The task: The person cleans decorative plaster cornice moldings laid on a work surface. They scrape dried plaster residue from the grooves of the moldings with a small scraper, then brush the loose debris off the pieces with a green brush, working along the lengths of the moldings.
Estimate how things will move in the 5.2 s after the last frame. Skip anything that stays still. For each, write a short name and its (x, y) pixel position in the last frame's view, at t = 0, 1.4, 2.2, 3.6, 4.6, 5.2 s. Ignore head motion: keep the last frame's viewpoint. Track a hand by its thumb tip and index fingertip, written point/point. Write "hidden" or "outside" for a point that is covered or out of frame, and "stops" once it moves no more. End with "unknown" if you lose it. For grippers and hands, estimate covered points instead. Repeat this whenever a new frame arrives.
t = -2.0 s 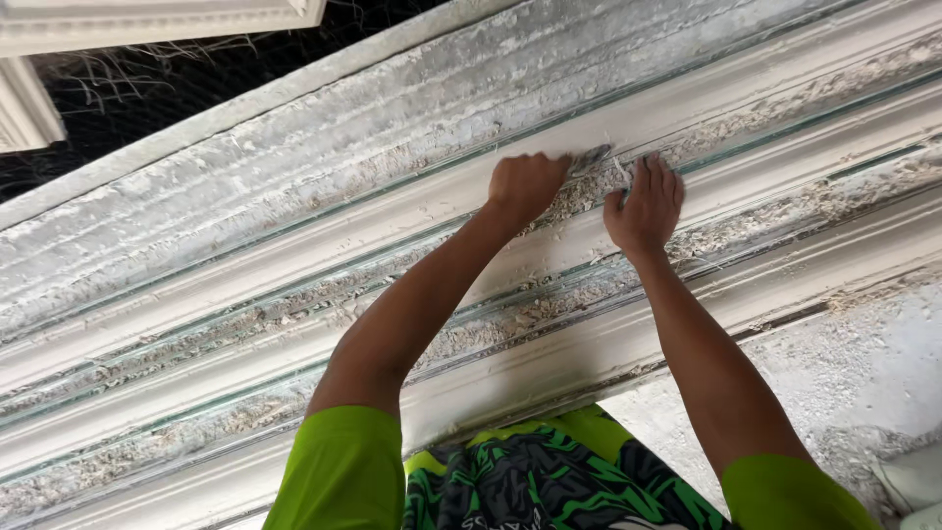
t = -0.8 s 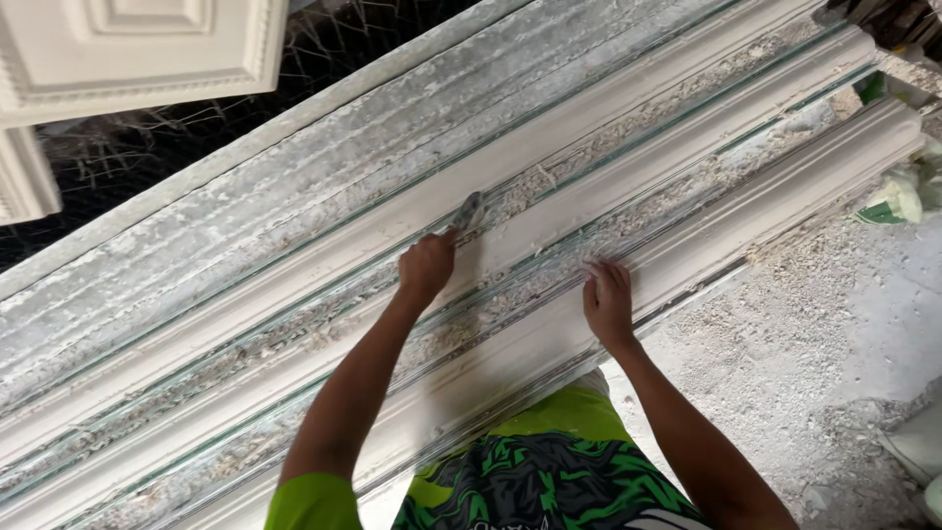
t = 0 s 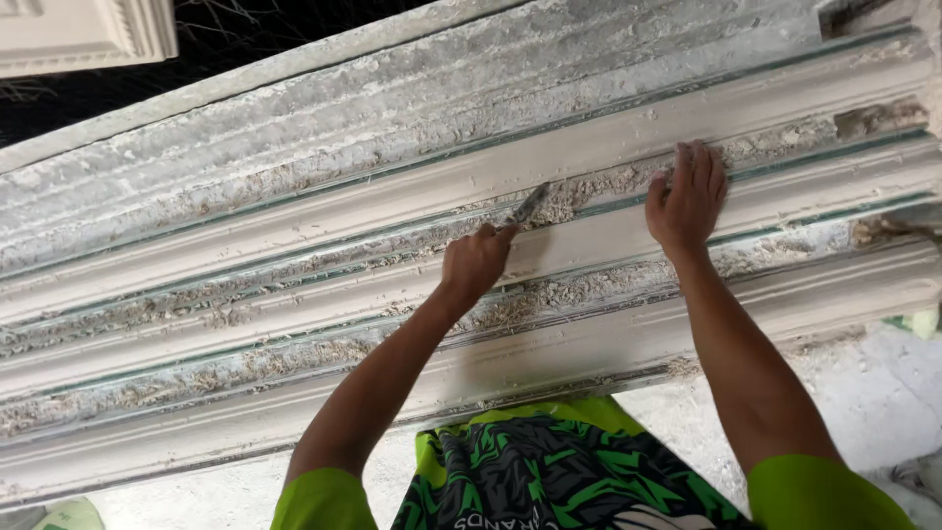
small metal scraper: (521, 212) (423, 218) (450, 208) (480, 203) (454, 216) (504, 200)
left hand: (503, 238)/(512, 223) (415, 225)/(429, 208) (425, 219)/(444, 199) (452, 217)/(471, 198) (429, 239)/(438, 217) (481, 216)/(492, 196)
right hand: (659, 170)/(680, 138) (664, 180)/(685, 140) (653, 182)/(661, 145) (657, 182)/(661, 147) stops

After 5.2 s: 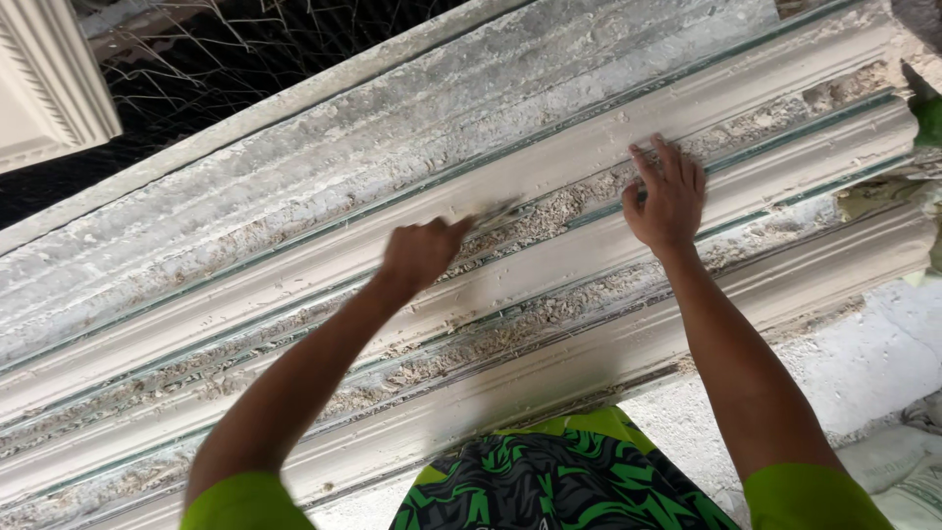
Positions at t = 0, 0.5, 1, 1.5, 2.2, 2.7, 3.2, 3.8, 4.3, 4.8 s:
small metal scraper: (483, 218) (535, 219) (528, 214) (520, 198) (550, 182) (571, 179) (571, 178) (577, 176) (638, 155) (681, 144)
left hand: (463, 238)/(470, 216) (509, 266)/(531, 223) (501, 246)/(513, 216) (493, 228)/(510, 201) (514, 216)/(527, 185) (542, 211)/(555, 183) (544, 207)/(565, 177) (552, 212)/(566, 180) (617, 187)/(627, 160) (656, 182)/(670, 151)
right hand: (636, 183)/(635, 149) (633, 184)/(632, 150) (629, 180)/(628, 147) (609, 182)/(616, 144) (752, 131)/(767, 98) (749, 132)/(764, 101) (754, 125)/(765, 94) (751, 124)/(772, 92) (753, 131)/(782, 95) (832, 88)/(868, 59)

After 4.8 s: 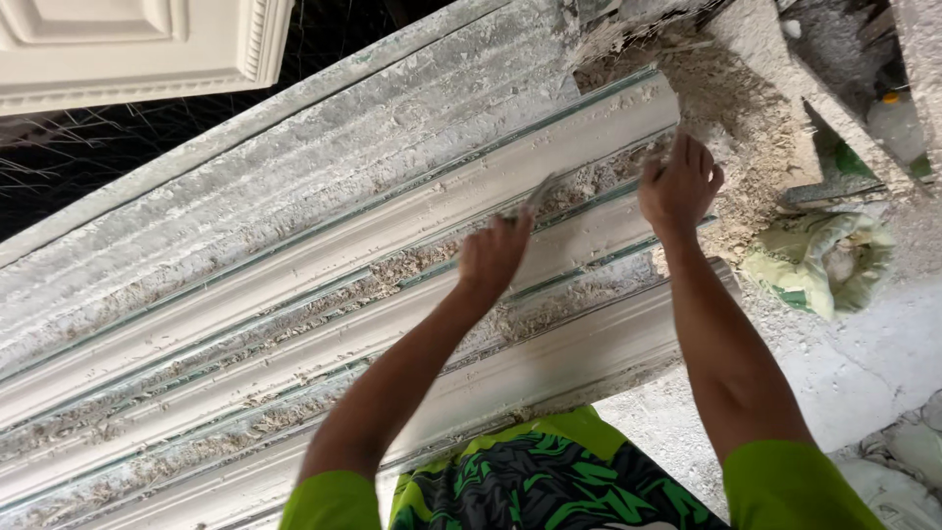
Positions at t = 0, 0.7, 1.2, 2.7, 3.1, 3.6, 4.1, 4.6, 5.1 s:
small metal scraper: (533, 200) (587, 174) (661, 163) (388, 302) (387, 285) (362, 286) (406, 257) (489, 221) (563, 191)
long white plaster cornice molding: (346, 246) (346, 246) (346, 246) (335, 253) (354, 242) (361, 229) stops
left hand: (514, 236)/(524, 207) (589, 205)/(590, 176) (639, 186)/(635, 171) (385, 327)/(377, 307) (374, 321)/(373, 298) (339, 315)/(360, 299) (386, 278)/(398, 267) (458, 246)/(483, 229) (542, 211)/(552, 192)
right hand: (663, 148)/(693, 120) (669, 155)/(681, 127) (663, 155)/(689, 133) (668, 70)/(669, 99) (668, 46)/(673, 84) (677, 134)/(713, 100) (690, 152)/(714, 128) (686, 159)/(709, 135) (682, 160)/(706, 136)

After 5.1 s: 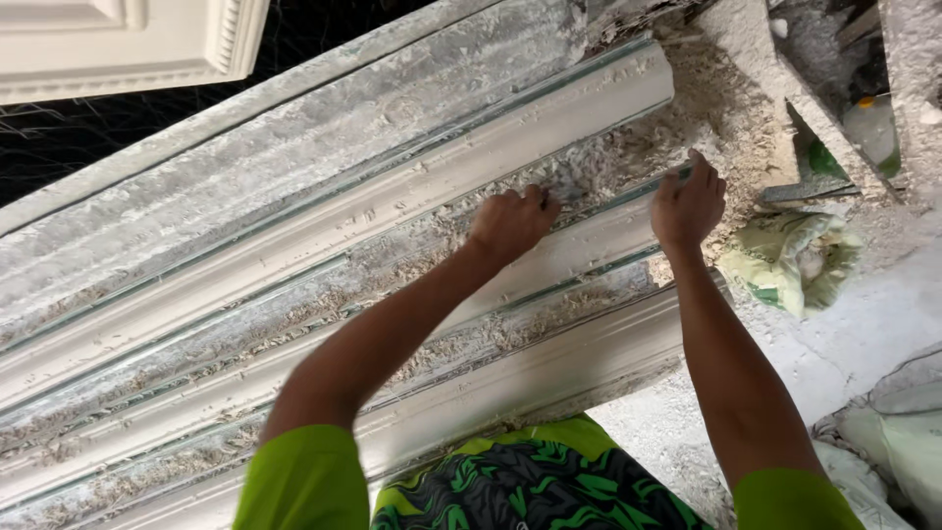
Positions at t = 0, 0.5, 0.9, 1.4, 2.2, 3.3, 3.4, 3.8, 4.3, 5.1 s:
small metal scraper: (553, 193) (627, 162) (583, 173) (391, 351) outside outside outside outside outside outside
left hand: (532, 213)/(543, 194) (601, 179)/(608, 158) (566, 185)/(576, 185) (414, 374)/(389, 355) outside outside outside outside outside outside
right hand: (674, 165)/(697, 141) (684, 163)/(708, 137) (686, 162)/(710, 132) (609, 135)/(619, 107) (257, 436)/(262, 425) outside outside outside outside outside

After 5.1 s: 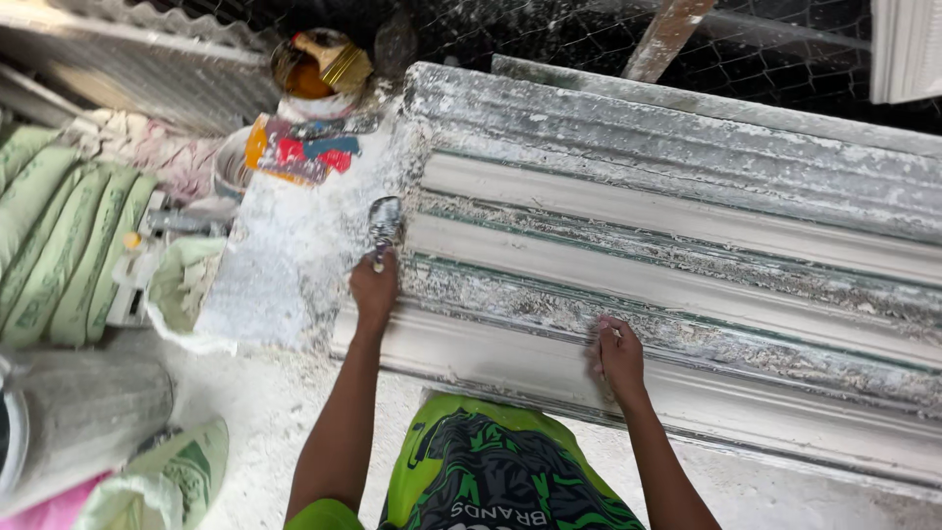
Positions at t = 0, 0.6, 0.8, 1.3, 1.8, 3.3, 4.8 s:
small metal scraper: (383, 233) (357, 197) stops
green hand brush: hidden hidden hidden hidden outside (478, 217) (527, 184)
long white plaster cornice molding: (692, 221) (692, 221) (711, 228) (736, 230) (691, 251) stops
left hand: (390, 247)/(383, 251) (429, 189)/(412, 176) (456, 194)/(433, 197) (458, 182)/(433, 188) (461, 157)/(444, 157) (488, 213)/(483, 233) (530, 173)/(524, 193)
right hand: (603, 327)/(595, 320) (565, 293)/(557, 290) (568, 294)/(560, 291) (579, 256)/(572, 251) (766, 102)/(732, 130) (570, 285)/(568, 274) (608, 254)/(619, 239)

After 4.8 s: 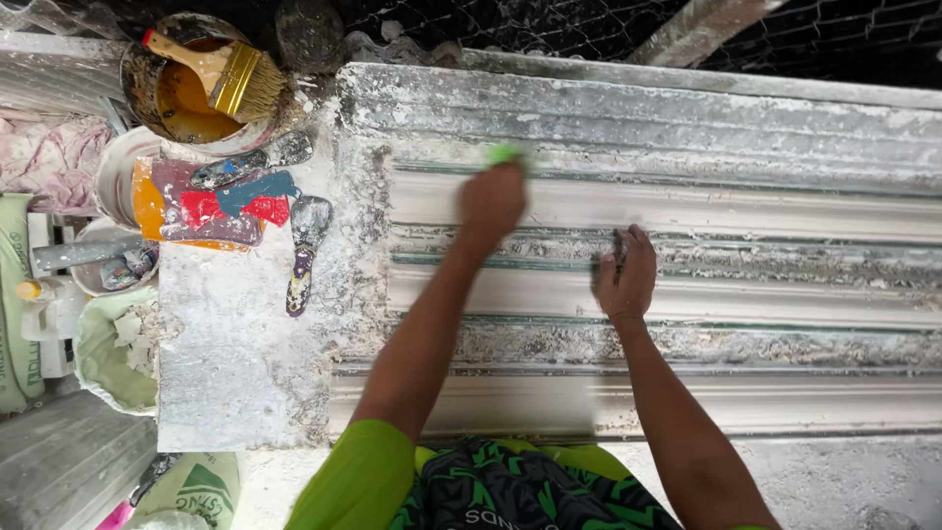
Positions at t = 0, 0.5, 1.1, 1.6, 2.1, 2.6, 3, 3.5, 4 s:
green hand brush: (503, 159) (537, 169) (629, 182) (526, 181) (479, 157) (637, 162) (654, 167) (421, 173) (392, 146)
left hand: (514, 166)/(507, 187) (588, 160)/(582, 160) (705, 179)/(698, 168) (569, 170)/(571, 148) (472, 179)/(474, 162) (667, 158)/(655, 151) (719, 171)/(683, 142) (418, 133)/(386, 121) (431, 124)/(432, 106)
right hand: (612, 254)/(623, 231) (599, 249)/(601, 224) (771, 244)/(784, 219) (841, 191)/(847, 175) (846, 204)/(853, 192) (831, 247)/(837, 230) (819, 259)/(841, 234) (799, 256)/(806, 231) (794, 264)/(795, 254)

